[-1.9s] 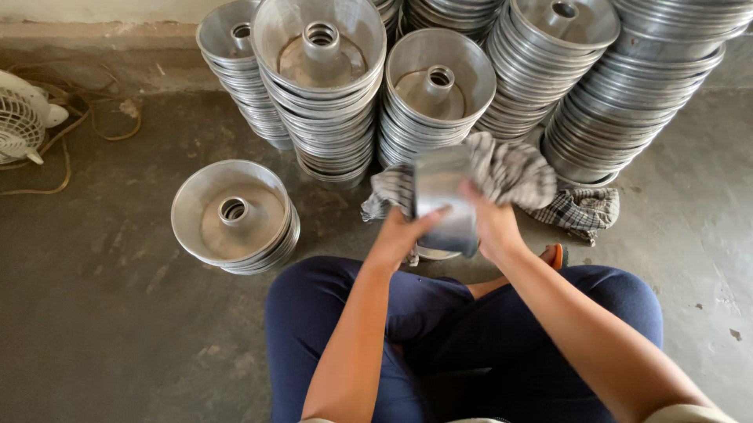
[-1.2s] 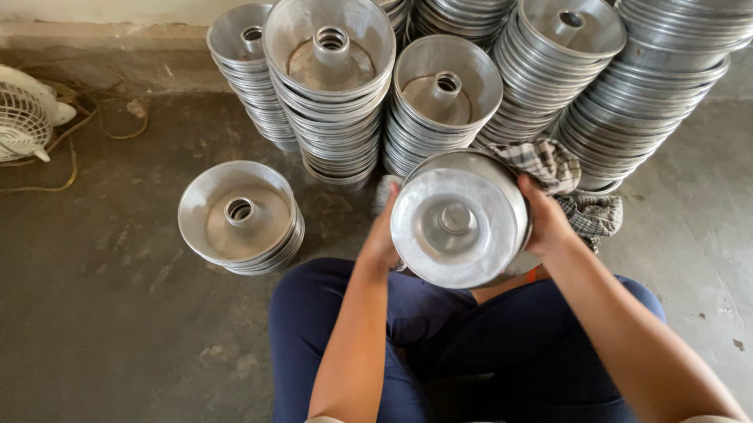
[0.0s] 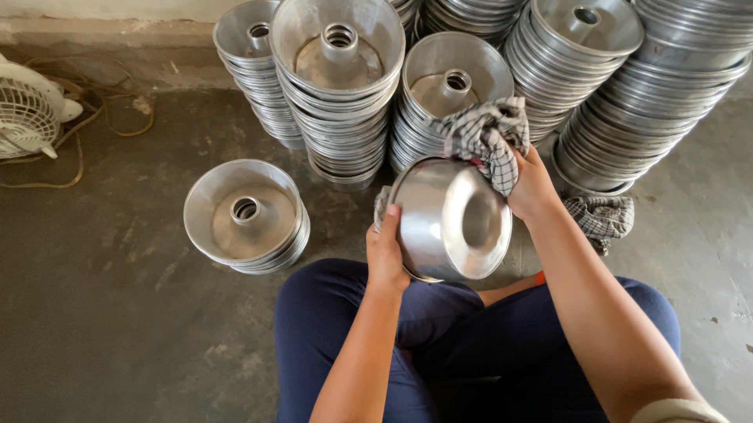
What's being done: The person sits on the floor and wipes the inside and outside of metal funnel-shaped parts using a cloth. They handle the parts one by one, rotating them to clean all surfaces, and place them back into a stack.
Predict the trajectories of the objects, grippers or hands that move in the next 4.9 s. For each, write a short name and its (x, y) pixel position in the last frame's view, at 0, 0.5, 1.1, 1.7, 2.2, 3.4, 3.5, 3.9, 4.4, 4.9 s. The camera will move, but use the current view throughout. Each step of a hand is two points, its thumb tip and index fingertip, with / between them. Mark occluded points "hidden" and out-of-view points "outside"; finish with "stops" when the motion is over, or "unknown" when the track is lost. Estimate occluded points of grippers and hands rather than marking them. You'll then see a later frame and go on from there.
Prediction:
aluminium tube cake pan: (451, 220) (419, 194) (438, 211) (419, 180) (346, 179) (243, 205) stops
white checked cloth: (382, 208) (380, 236) (385, 218) (418, 269) hidden (379, 250) (376, 226) (405, 228) (388, 198) (381, 216)
grey checked cloth: (488, 137) (407, 248) (464, 166) (492, 229) (410, 212) (366, 162) (442, 130) (625, 120) (525, 208) (511, 233)
red patterned rag: (475, 161) (463, 210) (463, 243) (463, 275) (416, 280) (401, 242) (421, 222) (511, 214) (516, 259) (540, 231)
left hand: (395, 206)/(407, 202) (395, 210)/(410, 203) (419, 218)/(428, 225) (351, 196)/(371, 175) (357, 205)/(372, 192) (356, 207)/(367, 200) (357, 203)/(366, 197) (389, 195)/(383, 193) (353, 190)/(373, 177) (340, 194)/(374, 177)
right hand: (505, 138)/(493, 125) (427, 245)/(425, 219) (489, 169)/(477, 169) (501, 200)/(468, 203) (422, 219)/(412, 194) (390, 181)/(397, 168) (499, 115)/(470, 100) (620, 118)/(609, 110) (506, 211)/(540, 205) (529, 212)/(546, 221)

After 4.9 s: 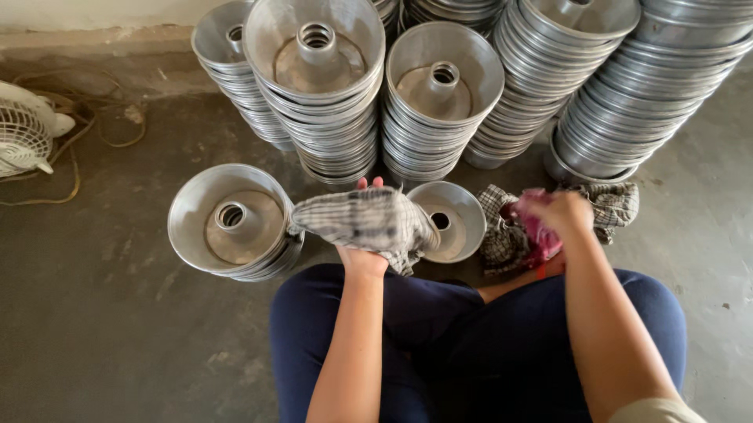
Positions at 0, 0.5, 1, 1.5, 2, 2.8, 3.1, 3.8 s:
aluminium tube cake pan: (445, 74) (445, 74) (441, 71) (436, 82) (434, 61) (479, 79) (479, 91) (459, 112)
white checked cloth: (367, 223) (361, 214) (359, 216) (339, 222) (333, 219) (345, 218) stops
red patterned rag: (537, 226) (521, 170) (517, 150) (500, 149) (498, 125) (517, 160) (513, 175) (507, 187)
left hand: (324, 203)/(357, 184) (348, 205)/(327, 180) (358, 196)/(341, 169) (308, 197)/(307, 173) (320, 200)/(302, 190) (346, 213)/(353, 198) stops
right hand: (524, 206)/(542, 214) (503, 89)/(516, 88) (491, 85)/(521, 79) (483, 100)/(512, 84) (497, 62)/(502, 68) (538, 112)/(563, 87) (529, 134)/(557, 122) (511, 157)/(538, 145)

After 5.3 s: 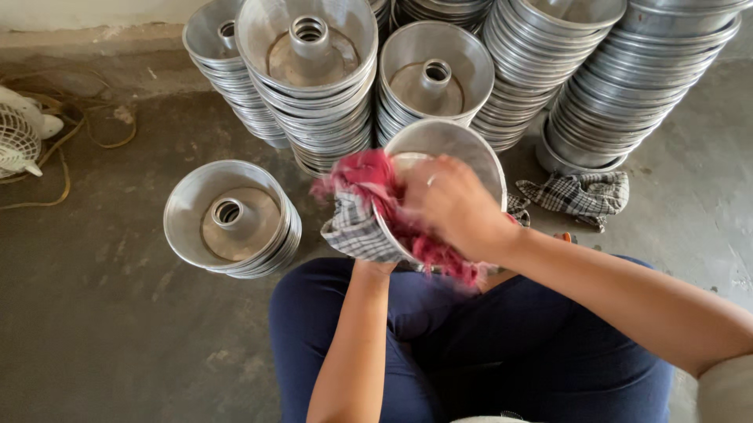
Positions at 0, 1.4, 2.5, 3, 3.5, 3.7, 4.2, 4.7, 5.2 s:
aluminium tube cake pan: (440, 182) (431, 198) (443, 216) (425, 177) (437, 188) (448, 213) (439, 207) stops
white checked cloth: (356, 229) (386, 236) (397, 240) (377, 223) (379, 219) (408, 241) (404, 231) (398, 225) (392, 221)
red patterned rag: (388, 206) (464, 182) (463, 263) (438, 232) (424, 247) (463, 195) (459, 195) (454, 203) (437, 208)
left hand: (377, 187)/(395, 172) (379, 197)/(397, 183) (391, 200)/(413, 189) (390, 196)/(404, 185) (399, 204)/(410, 192) (430, 223)/(441, 209) (431, 229)/(438, 214) stops
right hand: (426, 199)/(418, 168) (471, 177)/(461, 182) (436, 194)/(426, 199) (447, 193)/(437, 182) (425, 255)/(425, 236) (450, 189)/(444, 178) (440, 181)/(437, 191) (437, 207)/(431, 205) (429, 223)/(431, 226)

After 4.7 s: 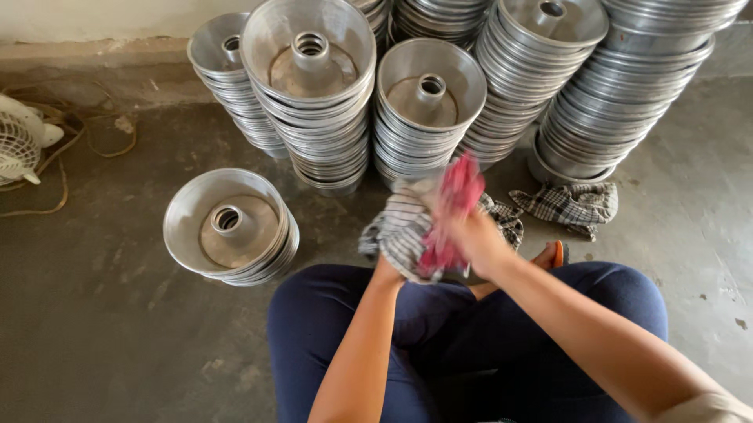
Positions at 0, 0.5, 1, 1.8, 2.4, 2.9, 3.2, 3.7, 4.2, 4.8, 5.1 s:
aluminium tube cake pan: (433, 214) (439, 214) (438, 212) (445, 220) (439, 212) (440, 213) (449, 233) (452, 223) (443, 232) (437, 224) (427, 219)
white checked cloth: (399, 233) (393, 229) (386, 231) (396, 236) (384, 229) (374, 231) (404, 237) (405, 238) (407, 242) (393, 242) (384, 232)
red patterned rag: (453, 211) (437, 216) (428, 230) (442, 222) (424, 252) (411, 226) (448, 190) (442, 196) (444, 199) (435, 209) (459, 250)
left hand: (431, 234)/(437, 220) (435, 238)/(439, 222) (431, 236)/(434, 220) (442, 253)/(445, 235) (420, 231)/(429, 217) (423, 229)/(433, 216) (426, 232)/(436, 218) (432, 237)/(443, 225) (433, 235)/(443, 224) (425, 228)/(437, 218) (398, 209)/(410, 198)
right hand: (436, 215)/(431, 213) (429, 231)/(431, 233) (420, 256)/(425, 244) (430, 251)/(427, 240) (417, 267)/(415, 258) (409, 263)/(410, 250) (438, 189)/(426, 197) (421, 197)/(415, 199) (431, 192)/(428, 198) (427, 229)/(427, 218) (461, 251)/(441, 237)

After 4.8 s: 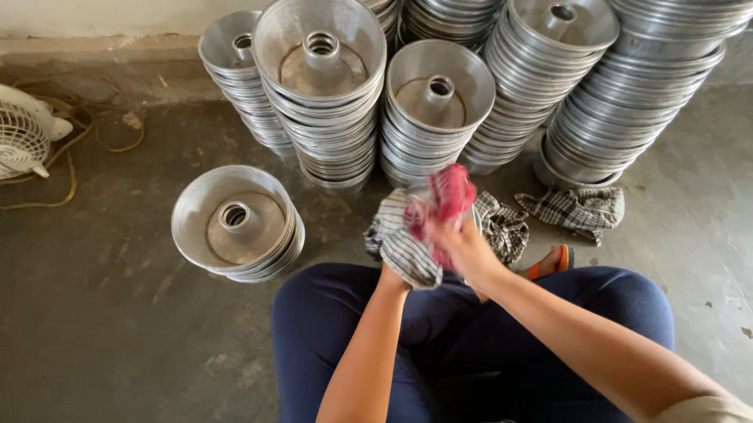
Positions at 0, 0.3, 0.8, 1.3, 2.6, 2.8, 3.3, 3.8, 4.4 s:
aluminium tube cake pan: (445, 223) (435, 218) (448, 228) (416, 192) (229, 213) stops
white checked cloth: (400, 240) (391, 230) (417, 237) (386, 225) (387, 243) (386, 225) (388, 221) (379, 184) (389, 133)
red patterned rag: (442, 208) (465, 250) (481, 233) (495, 216) (363, 163) (481, 98) (487, 118) stops
left hand: (432, 227)/(445, 217) (406, 207)/(417, 197) (423, 224)/(435, 217) (401, 202)/(413, 192) (380, 206)/(388, 195) (378, 203)/(386, 191) (384, 209)/(397, 200) (384, 156)/(393, 152) (394, 111)/(393, 116)
right hand: (434, 228)/(435, 218) (467, 251)/(448, 237) (444, 244)/(438, 229) (510, 191)/(485, 199) (367, 168)/(361, 168) (473, 97)/(482, 97) (478, 111)/(504, 105) (483, 104)/(506, 103) (483, 112)/(504, 106)

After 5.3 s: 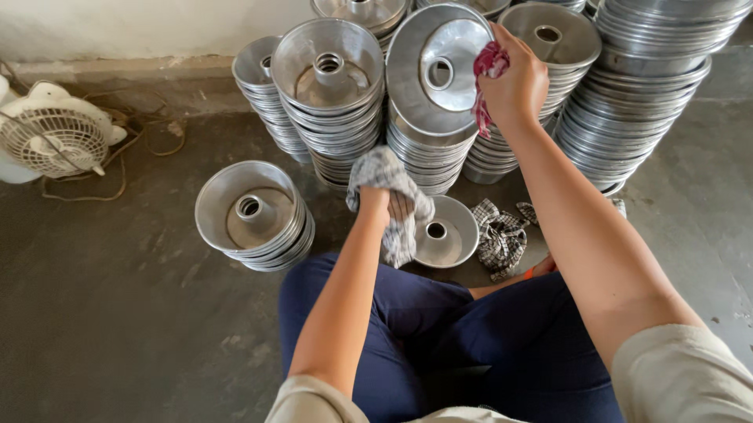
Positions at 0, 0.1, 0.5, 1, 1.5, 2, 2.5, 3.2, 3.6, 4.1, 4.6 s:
aluminium tube cake pan: (442, 71) (444, 80) (436, 121) (426, 153) (423, 162) (417, 172) (427, 194) (400, 184) (411, 196) (408, 202) (415, 199)
white checked cloth: (389, 197) (388, 211) (383, 229) (368, 226) (372, 219) (363, 228) (366, 222) (363, 216) (367, 228) (365, 229) (373, 222)
red patterned rag: (488, 80) (490, 89) (492, 143) (480, 182) (477, 191) (473, 194) (411, 182) (417, 211) (409, 210) (398, 228) (411, 223)
left hand: (383, 171)/(384, 167) (381, 187)/(384, 183) (371, 212)/(375, 208) (351, 210)/(359, 195) (359, 208)/(361, 199) (380, 201)/(382, 186) (388, 205)/(389, 190) (390, 204)/(391, 190) (389, 208)/(392, 193) (390, 208)/(394, 194) (397, 209)/(401, 197)
right hand: (484, 77)/(495, 26) (486, 85)/(499, 35) (483, 141)/(494, 93) (475, 185)/(469, 149) (473, 183)/(468, 158) (466, 190)/(479, 153) (414, 229)/(399, 212) (413, 209)/(415, 205) (384, 243)/(391, 216) (385, 253)/(392, 233) (389, 239)/(396, 233)

